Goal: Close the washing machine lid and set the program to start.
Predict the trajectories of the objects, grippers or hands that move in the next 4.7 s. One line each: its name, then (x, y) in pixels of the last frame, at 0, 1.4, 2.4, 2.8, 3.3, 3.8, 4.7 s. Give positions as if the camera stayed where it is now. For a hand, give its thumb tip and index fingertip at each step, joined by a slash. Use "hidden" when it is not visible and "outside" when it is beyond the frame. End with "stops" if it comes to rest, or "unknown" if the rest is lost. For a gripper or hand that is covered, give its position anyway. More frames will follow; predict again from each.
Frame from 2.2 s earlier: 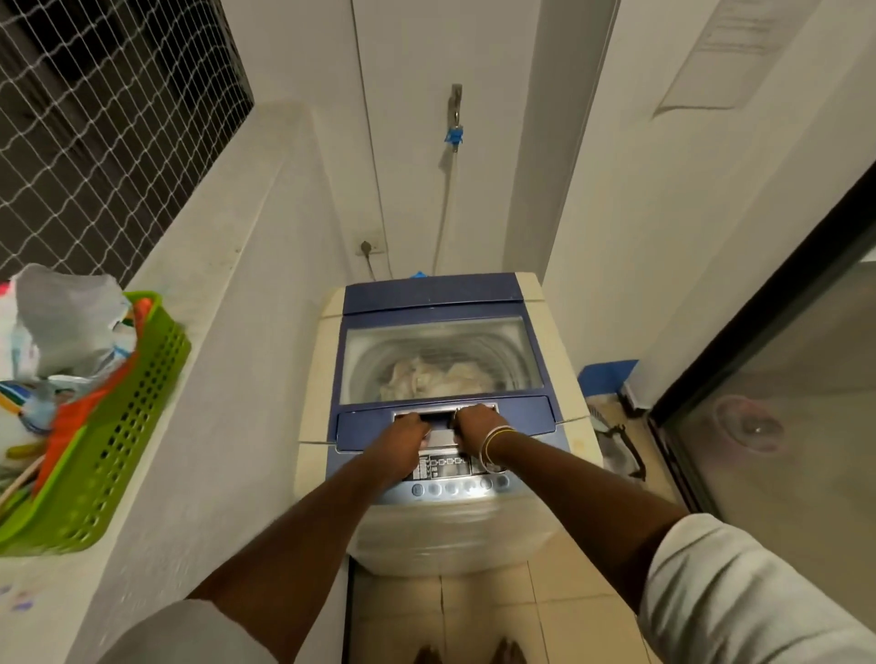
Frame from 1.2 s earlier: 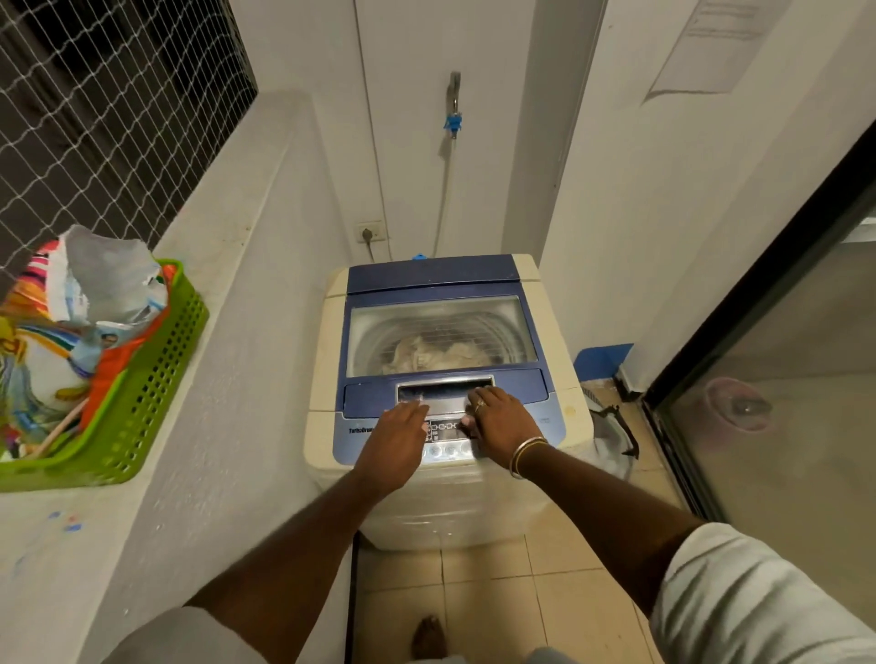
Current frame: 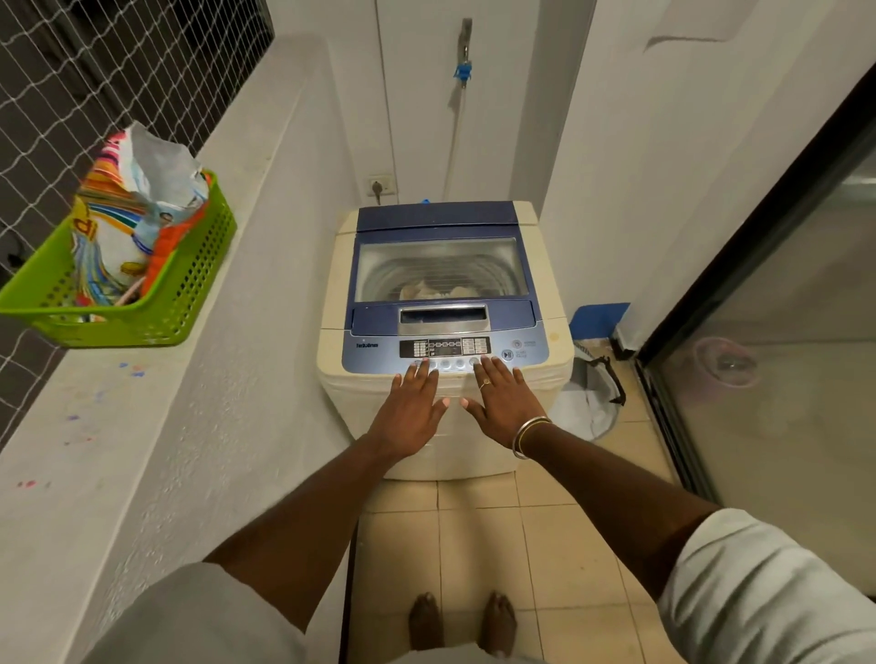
left hand: (445, 397)/(434, 367) (455, 397)/(441, 365) (447, 389)/(434, 358) (450, 391)/(438, 360) (443, 394)/(430, 362) (440, 393)/(427, 363) (432, 410)/(420, 379)
right hand: (464, 396)/(479, 361) (466, 402)/(478, 366) (486, 390)/(507, 350) (485, 381)/(508, 352) (494, 387)/(511, 354) (456, 390)/(474, 352) (439, 417)/(456, 376)

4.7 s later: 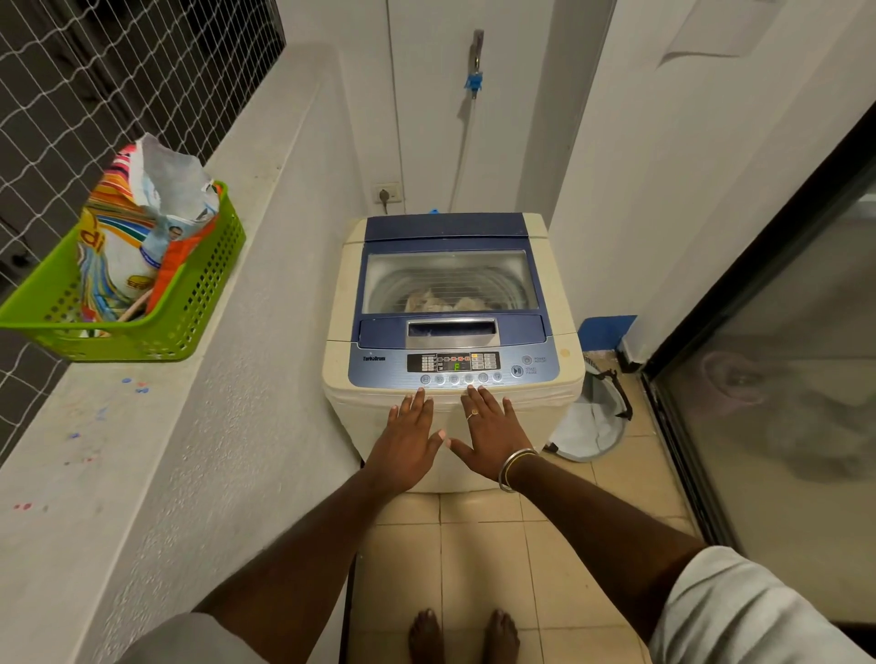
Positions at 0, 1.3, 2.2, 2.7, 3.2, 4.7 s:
left hand: (441, 428)/(429, 395) (418, 427)/(402, 395) (421, 419)/(408, 389) (435, 422)/(423, 388) (452, 426)/(441, 392) (460, 429)/(446, 394)
right hand: (448, 435)/(465, 393) (421, 428)/(438, 385) (433, 413)/(439, 384) (455, 423)/(465, 385) (467, 425)/(482, 390) (461, 429)/(479, 394)

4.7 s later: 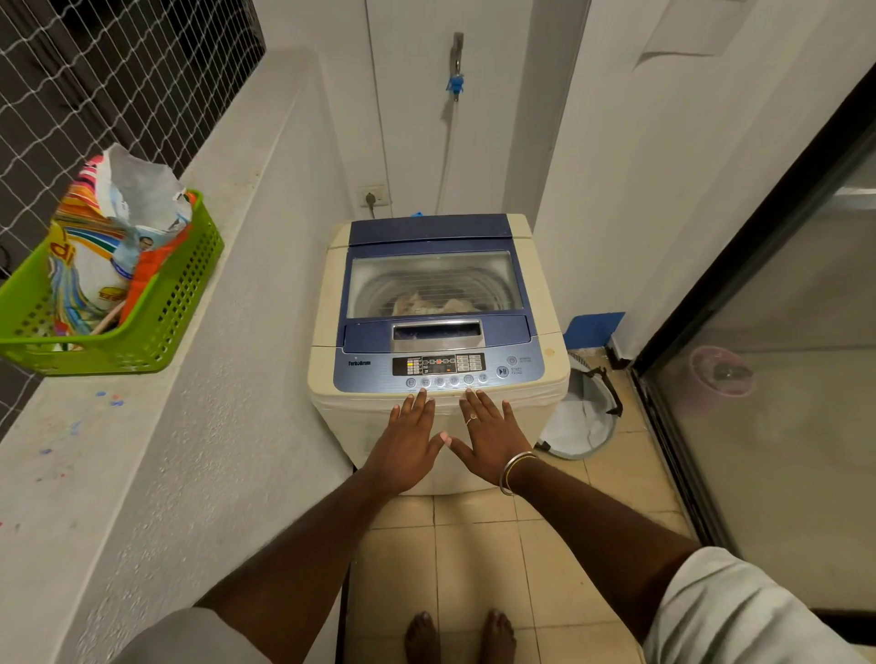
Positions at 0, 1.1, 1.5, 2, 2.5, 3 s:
left hand: (444, 431)/(431, 397) (443, 440)/(425, 399) (447, 436)/(428, 395) (444, 430)/(428, 390) (454, 418)/(438, 378) (460, 416)/(440, 376)
right hand: (446, 431)/(463, 396) (444, 437)/(463, 395) (446, 434)/(466, 392) (473, 416)/(496, 376) (479, 417)/(502, 378) (482, 414)/(498, 379)

